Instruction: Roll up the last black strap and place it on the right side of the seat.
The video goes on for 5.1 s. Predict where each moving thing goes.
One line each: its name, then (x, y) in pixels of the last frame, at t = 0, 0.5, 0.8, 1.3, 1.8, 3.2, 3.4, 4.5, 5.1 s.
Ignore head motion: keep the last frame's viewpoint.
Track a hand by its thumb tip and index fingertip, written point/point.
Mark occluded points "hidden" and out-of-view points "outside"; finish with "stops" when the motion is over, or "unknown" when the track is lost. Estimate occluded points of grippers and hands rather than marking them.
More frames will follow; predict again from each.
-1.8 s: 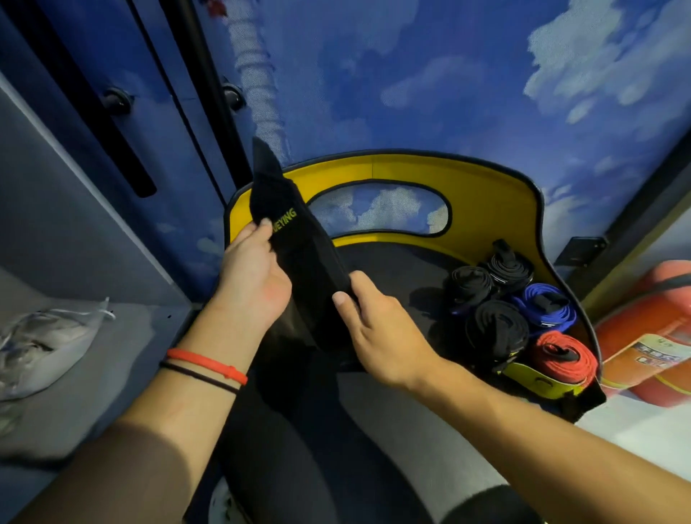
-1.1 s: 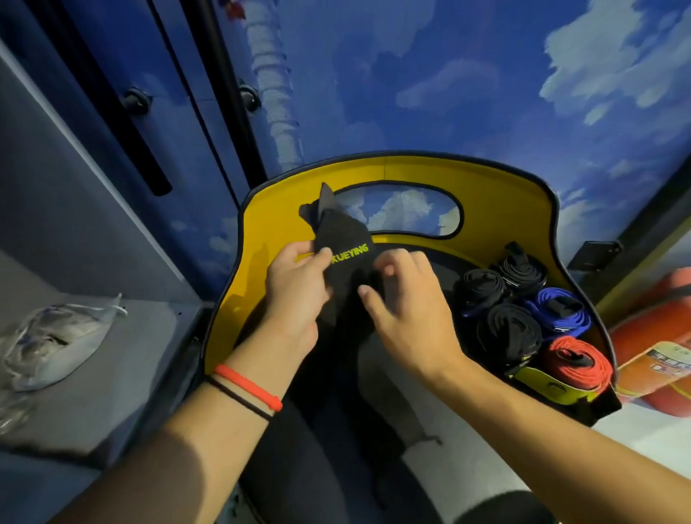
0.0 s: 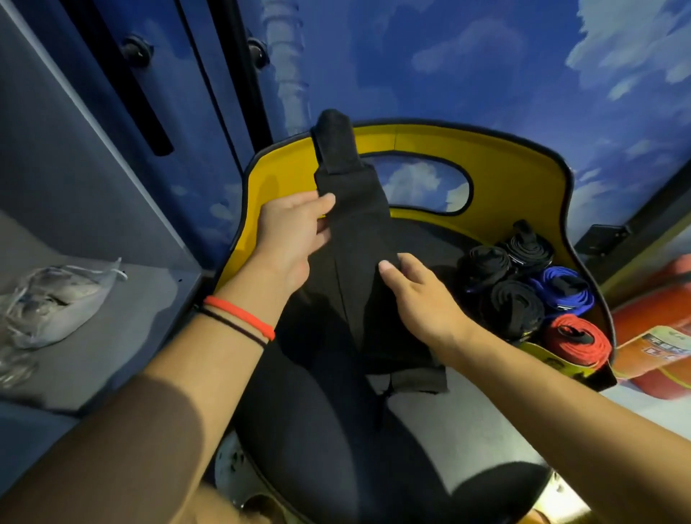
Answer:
black strap with yellow lettering: (358, 259) (369, 317) (368, 330) (371, 332) (375, 327) (380, 346) (380, 348) (377, 341) (387, 357)
left hand: (331, 198)/(318, 191) (322, 230)/(314, 224) (328, 251)/(319, 247) (331, 248)/(313, 238) (400, 396)/(402, 407) (422, 493)/(412, 466) (411, 474)/(406, 474) (403, 451)/(408, 431) (400, 453)/(399, 449)
right hand: (385, 260)/(381, 260) (399, 326)/(408, 337) (404, 387)/(414, 371) (422, 419)/(418, 414) (440, 465)/(408, 434) (435, 463)/(428, 452) (430, 451)/(426, 443) (437, 428)/(427, 412) (436, 460)/(434, 445)

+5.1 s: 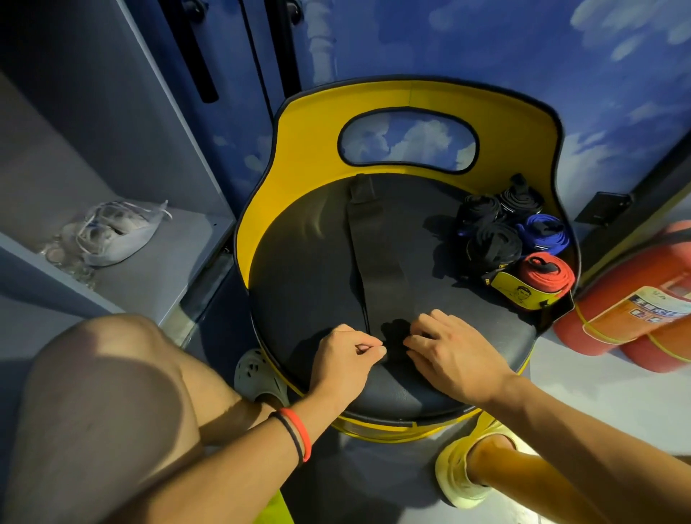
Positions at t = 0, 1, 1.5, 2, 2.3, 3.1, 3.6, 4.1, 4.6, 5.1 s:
black strap with yellow lettering: (379, 272) (378, 290) (377, 283) (374, 288) (369, 303) (365, 294) (361, 292) (360, 287) (374, 304) (374, 300)
left hand: (381, 347)/(381, 344) (381, 347)/(371, 350) (380, 323)/(373, 332) (375, 332)/(363, 330) (378, 351)/(364, 353) (365, 326)/(368, 315) (359, 313)/(362, 312) (357, 305)/(353, 313) (360, 331)/(356, 312) (362, 307)/(357, 315)
right hand: (409, 351)/(410, 345) (409, 358)/(408, 348) (404, 349)/(401, 331) (399, 327)/(407, 327) (401, 367)/(400, 340) (408, 356)/(396, 332) (399, 328)/(389, 310) (390, 337)/(386, 301) (400, 341)/(398, 319) (396, 316)/(404, 310)

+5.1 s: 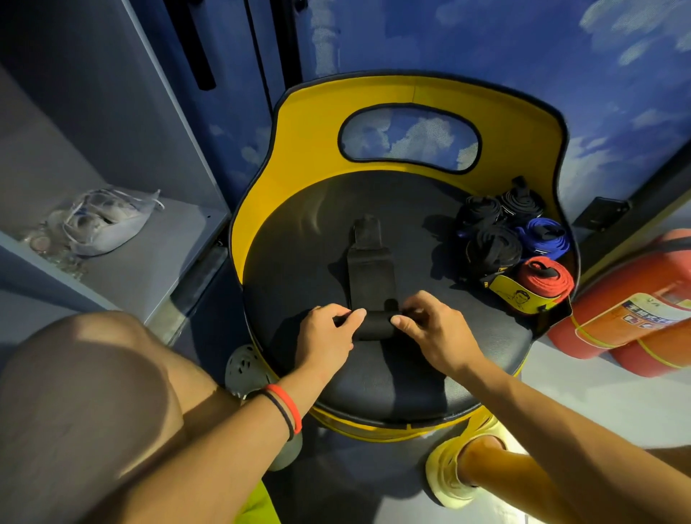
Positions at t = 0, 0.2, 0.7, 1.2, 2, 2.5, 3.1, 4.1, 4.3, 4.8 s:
black strap with yellow lettering: (373, 300) (372, 300) (370, 304) (374, 322) (380, 313) (380, 313) (378, 300) (372, 323) (376, 320) (363, 321)
left hand: (359, 307)/(354, 315) (361, 311)/(355, 313) (345, 341)/(348, 309) (358, 326)/(352, 341) (371, 327)/(356, 323) (375, 306)/(355, 309) (362, 299)/(361, 279) (371, 326)/(361, 332) (363, 308)/(353, 330) (369, 333)/(359, 321)
right hand: (395, 317)/(402, 311) (389, 330)/(400, 311) (390, 330)/(390, 315) (384, 362)/(391, 329) (386, 326)/(405, 327) (396, 354)/(390, 322) (389, 325)/(384, 297) (384, 338)/(402, 317) (387, 341)/(389, 306) (377, 307)/(394, 328)

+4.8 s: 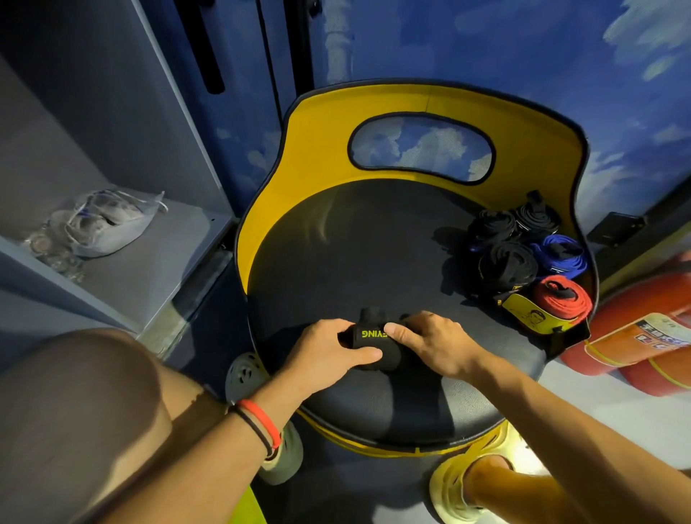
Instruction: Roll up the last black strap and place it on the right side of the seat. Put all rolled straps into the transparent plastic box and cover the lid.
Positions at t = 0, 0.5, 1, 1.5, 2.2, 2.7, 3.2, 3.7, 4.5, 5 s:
black strap with yellow lettering: (375, 341) (380, 341) (374, 326) (409, 321) (423, 225) (493, 187) (503, 193) stops
left hand: (379, 352)/(367, 337) (378, 320)/(357, 320) (389, 339)/(372, 308) (415, 342)/(402, 291) (429, 253)/(413, 214) (488, 203)/(488, 167) (487, 211)/(501, 177) (465, 195)/(477, 165) (75, 10)/outside unknown
right hand: (387, 324)/(403, 345) (386, 344)/(387, 320) (381, 347)/(384, 310) (429, 343)/(426, 331) (469, 260)/(470, 224) (488, 243)/(504, 205) (491, 239)/(503, 206) (491, 219)/(505, 186) outside unknown

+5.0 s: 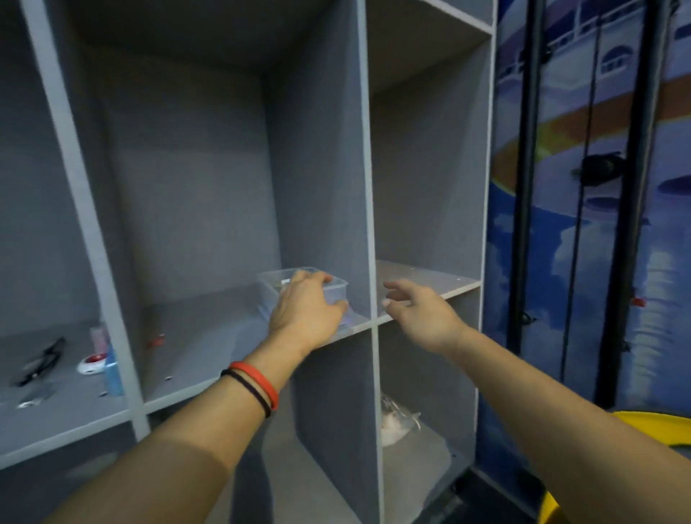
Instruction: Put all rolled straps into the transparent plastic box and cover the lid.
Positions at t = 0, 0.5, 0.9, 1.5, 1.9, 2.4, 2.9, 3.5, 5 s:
transparent plastic box: (302, 296) (303, 300) (315, 284) (478, 383) outside outside outside outside outside
left hand: (343, 299)/(328, 278) (285, 287)/(287, 292) (293, 301)/(283, 280) (442, 373)/(425, 327) (627, 512)/(623, 469) outside outside outside outside
right hand: (383, 299)/(384, 281) (336, 285)/(335, 268) (343, 300)/(354, 289) (554, 446)/(574, 436) outside outside outside outside outside

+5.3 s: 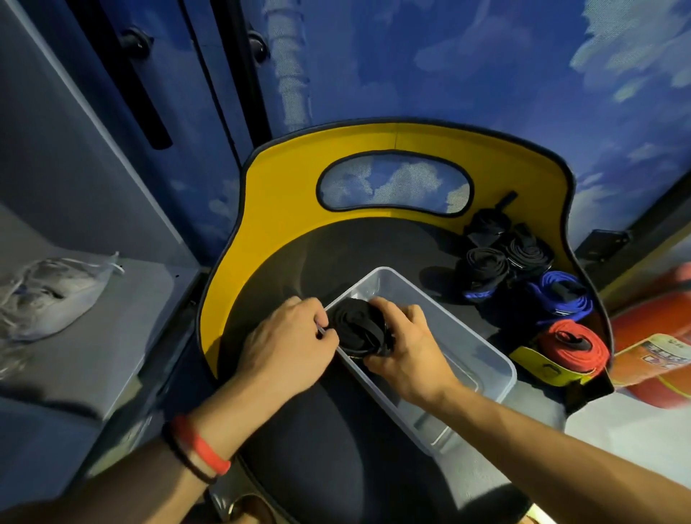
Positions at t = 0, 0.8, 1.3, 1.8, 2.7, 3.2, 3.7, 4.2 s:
transparent plastic box: (419, 360) (420, 372) (419, 372) (420, 372) (422, 381) (420, 375) stops
large rolled black strap: (358, 327) (364, 362) (367, 357) (365, 359) (359, 364) (358, 361) (363, 355) (373, 371)
rolled black strap with blue tab: (483, 272) (483, 272) (471, 272) (436, 261) (368, 311) (372, 312) (374, 311) (378, 315)
left hand: (333, 321)/(326, 311) (364, 373)/(381, 323) (367, 373)/(383, 329) (364, 377)/(380, 315) (360, 384)/(357, 326) (362, 381)/(360, 303) (368, 377)/(361, 301) (354, 372)/(408, 340)
right hand: (367, 357)/(367, 303) (381, 374)/(380, 352) (475, 287)/(462, 238) (427, 279)/(435, 236) (378, 323)/(368, 298) (391, 328)/(396, 310) (396, 346)/(404, 324) (390, 364)/(405, 333)

